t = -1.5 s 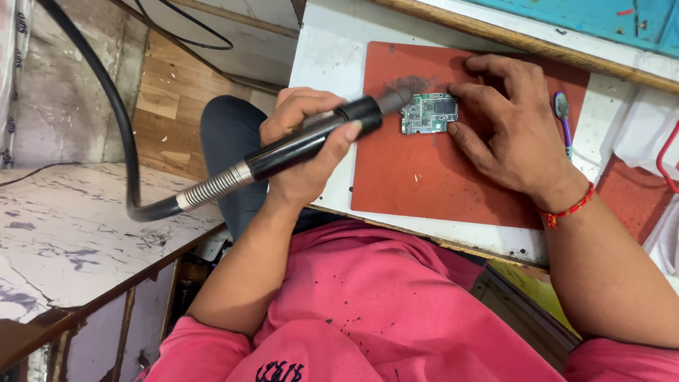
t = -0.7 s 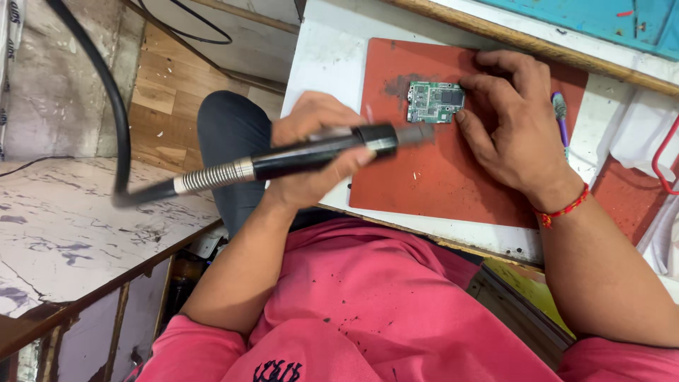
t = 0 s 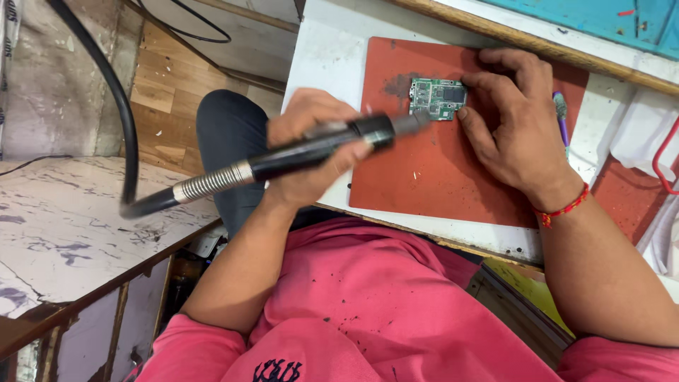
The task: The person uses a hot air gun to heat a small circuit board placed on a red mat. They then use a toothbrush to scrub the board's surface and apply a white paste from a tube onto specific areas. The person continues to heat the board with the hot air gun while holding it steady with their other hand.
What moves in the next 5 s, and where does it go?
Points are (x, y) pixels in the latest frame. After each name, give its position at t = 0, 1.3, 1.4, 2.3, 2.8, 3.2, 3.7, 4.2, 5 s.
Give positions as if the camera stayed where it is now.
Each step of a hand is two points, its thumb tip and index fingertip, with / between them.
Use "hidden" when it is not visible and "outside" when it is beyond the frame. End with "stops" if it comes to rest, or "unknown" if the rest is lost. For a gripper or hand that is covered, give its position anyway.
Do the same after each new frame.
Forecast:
black hot air gun: (320, 147) (317, 136) (327, 155) (318, 145) (328, 150) (333, 157) (332, 148) (330, 155) (312, 139)
small green circuit board: (437, 99) (428, 114) (427, 111) (436, 103) (427, 115) (427, 112) (426, 116) (437, 105) (442, 106)
left hand: (364, 147)/(349, 122) (362, 124)/(342, 106) (375, 156)/(363, 128) (362, 140)/(344, 121) (376, 149)/(358, 121) (381, 159)/(367, 130) (376, 140)/(357, 117) (372, 157)/(358, 133) (354, 127)/(337, 110)
right hand: (465, 112)/(472, 84) (453, 128)/(459, 95) (453, 127)/(457, 92) (462, 117)/(469, 83) (455, 125)/(460, 94) (454, 125)/(460, 93) (454, 126)/(460, 96) (457, 128)/(474, 99) (477, 112)/(465, 83)

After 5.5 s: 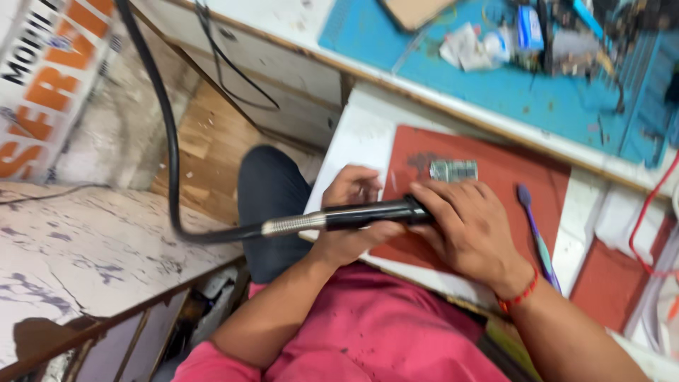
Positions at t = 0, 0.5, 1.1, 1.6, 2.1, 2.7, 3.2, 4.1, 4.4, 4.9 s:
black hot air gun: (371, 214) outside outside hidden hidden hidden hidden hidden hidden hidden
small green circuit board: (454, 171) (454, 171) (454, 171) (441, 178) (444, 176) (439, 174) (445, 171) (443, 173) (443, 172) (442, 168)
purple toothbrush: (537, 236) (538, 226) (540, 217) (488, 211) (443, 199) (460, 193) (435, 181) (439, 196) (443, 192) (474, 173)
left hand: (395, 223)/(382, 185) (204, 15)/outside outside (436, 199)/(437, 165) (430, 198)/(438, 160) (428, 201)/(419, 169) (429, 191)/(426, 144) (425, 195)/(427, 162) (426, 199)/(426, 155) (426, 190)/(422, 161)
right hand: (416, 229)/(414, 184) (469, 187)/(509, 148) (524, 234)/(553, 219) (498, 233)/(487, 226) (469, 236)/(450, 195) (469, 229)/(462, 190) (456, 226)/(438, 185) (473, 238)/(451, 195) (463, 240)/(445, 195) (481, 224)/(464, 185)

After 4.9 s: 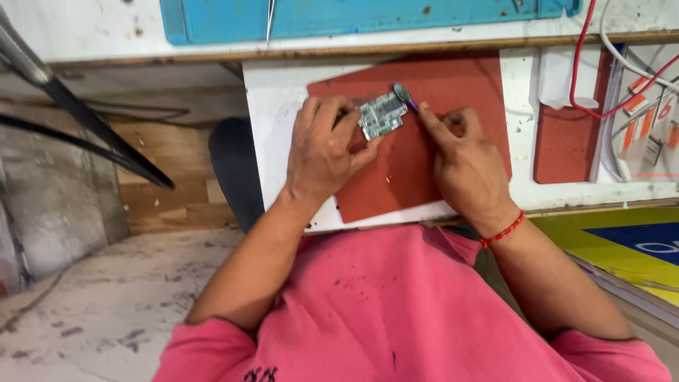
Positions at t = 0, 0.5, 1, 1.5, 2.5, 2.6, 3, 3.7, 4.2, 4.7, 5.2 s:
small green circuit board: (382, 115) (383, 124) (384, 119) (383, 121) (386, 121) (389, 112) (394, 112) (394, 113) (393, 111) (391, 112) (397, 111)
purple toothbrush: (415, 108) (386, 147) (391, 139) (402, 130) (396, 131) (392, 135) (392, 132) (399, 128) (421, 97) (403, 124) (392, 126)
left hand: (375, 142)/(359, 116) (367, 147)/(360, 121) (372, 149)/(362, 112) (376, 152)/(353, 122) (377, 154)/(354, 122) (378, 146)/(356, 116) (380, 146)/(358, 116) (383, 145)/(362, 114) (383, 141)/(363, 114) (381, 143)/(362, 109) (383, 142)/(369, 106)
right hand: (441, 151)/(411, 120) (434, 158)/(398, 133) (431, 167)/(401, 135) (428, 169)/(397, 135) (433, 158)/(405, 122) (427, 167)/(397, 134) (424, 159)/(399, 124) (435, 152)/(403, 123) (443, 150)/(414, 120) (434, 152)/(405, 117) (435, 154)/(402, 119)

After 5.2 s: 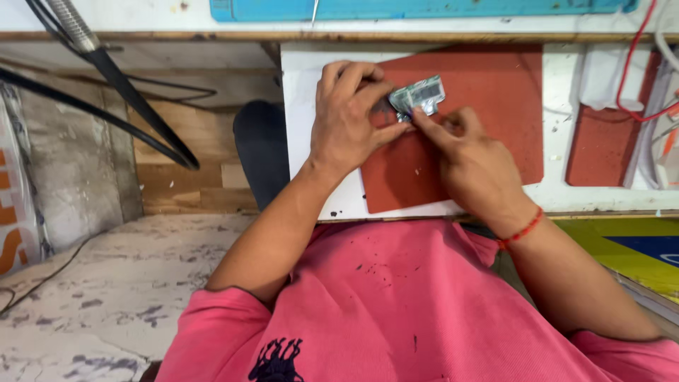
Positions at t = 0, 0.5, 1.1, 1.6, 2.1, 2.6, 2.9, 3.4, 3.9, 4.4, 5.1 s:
purple toothbrush: (412, 111) (428, 93) (410, 116) (432, 90) (427, 95) (416, 115) (434, 102) (415, 99) (427, 96) (419, 114) (462, 92)
left hand: (402, 128)/(391, 89) (401, 126)/(387, 91) (399, 128)/(384, 92) (407, 131)/(384, 99) (406, 131)/(384, 103) (402, 132)/(386, 103) (402, 130)/(386, 95) (399, 130)/(385, 79) (396, 128)/(386, 91) stops
right hand: (454, 141)/(422, 105) (456, 140)/(425, 106) (444, 148)/(419, 112) (456, 136)/(429, 101) (453, 134)/(431, 97) (457, 146)/(426, 110) (464, 144)/(435, 103) (449, 144)/(419, 111) (454, 137)/(427, 106) (442, 149)/(424, 114) (442, 111)/(464, 116)

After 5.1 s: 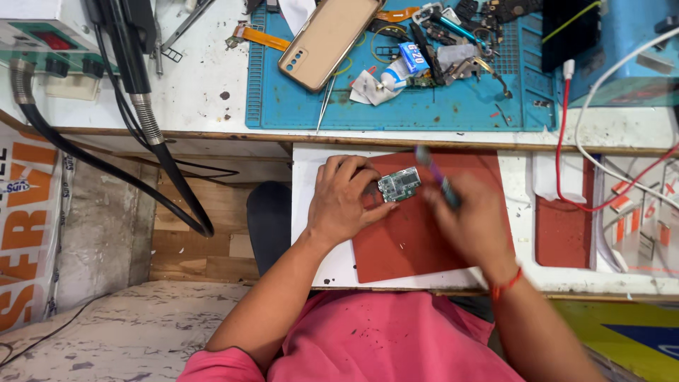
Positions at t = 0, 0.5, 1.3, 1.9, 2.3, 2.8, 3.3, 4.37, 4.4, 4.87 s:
purple toothbrush: (440, 180) (440, 31) (425, 33) (469, 15) (481, 68) (448, 153) (448, 173) (454, 203) (453, 203) (474, 176)
blue and white paste tube: (406, 64) (406, 64) (403, 64) (428, 46) (429, 96) (405, 161) (404, 189) (416, 200) (416, 201) (436, 172)
left hand: (392, 208)/(377, 180) (396, 209)/(379, 181) (396, 207)/(380, 177) (395, 207)/(377, 178) (401, 205)/(379, 167) (392, 161)/(389, 156) (399, 191)/(399, 184) (413, 210)/(409, 213) (413, 210)/(409, 214) (415, 209)/(407, 185)
right hand: (425, 195)/(443, 199) (420, 61)/(443, 47) (403, 67)/(430, 47) (432, 40)/(447, 37) (435, 88)/(448, 90) (398, 180)/(416, 159) (414, 190)/(417, 180) (422, 213)/(418, 199) (421, 213)/(418, 199) (444, 187)/(440, 172)

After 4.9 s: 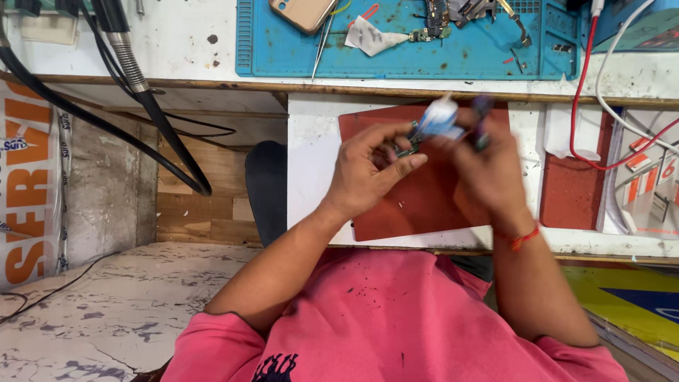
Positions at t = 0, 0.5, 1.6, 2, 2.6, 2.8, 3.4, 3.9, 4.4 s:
small green circuit board: (408, 140) (403, 134) (398, 138) (394, 138) (398, 145) (400, 139) (400, 139) (400, 139) (397, 130)
purple toothbrush: (481, 125) (493, 107) (436, 81) (411, 150) (415, 156) (424, 147) (420, 147) (412, 141) (403, 146)
blue and white paste tube: (438, 120) (535, 2) stops
crumpled black and white packet: hidden hidden hidden hidden hidden hidden outside (586, 188) (583, 223)
left hand: (414, 161)/(407, 136) (395, 166)/(380, 128) (389, 164)/(376, 134) (384, 164)/(374, 130) (383, 159)/(370, 127) (287, 4)/outside outside (586, 172)/(600, 146) (387, 160)/(377, 129)
right hand: (447, 138)/(443, 122) (501, 127)/(498, 101) (448, 88)/(439, 60) (427, 171)/(411, 143) (429, 179)/(420, 152) (432, 178)/(425, 151) (430, 173)/(424, 149) (430, 178)/(428, 157) (431, 177)/(415, 146)

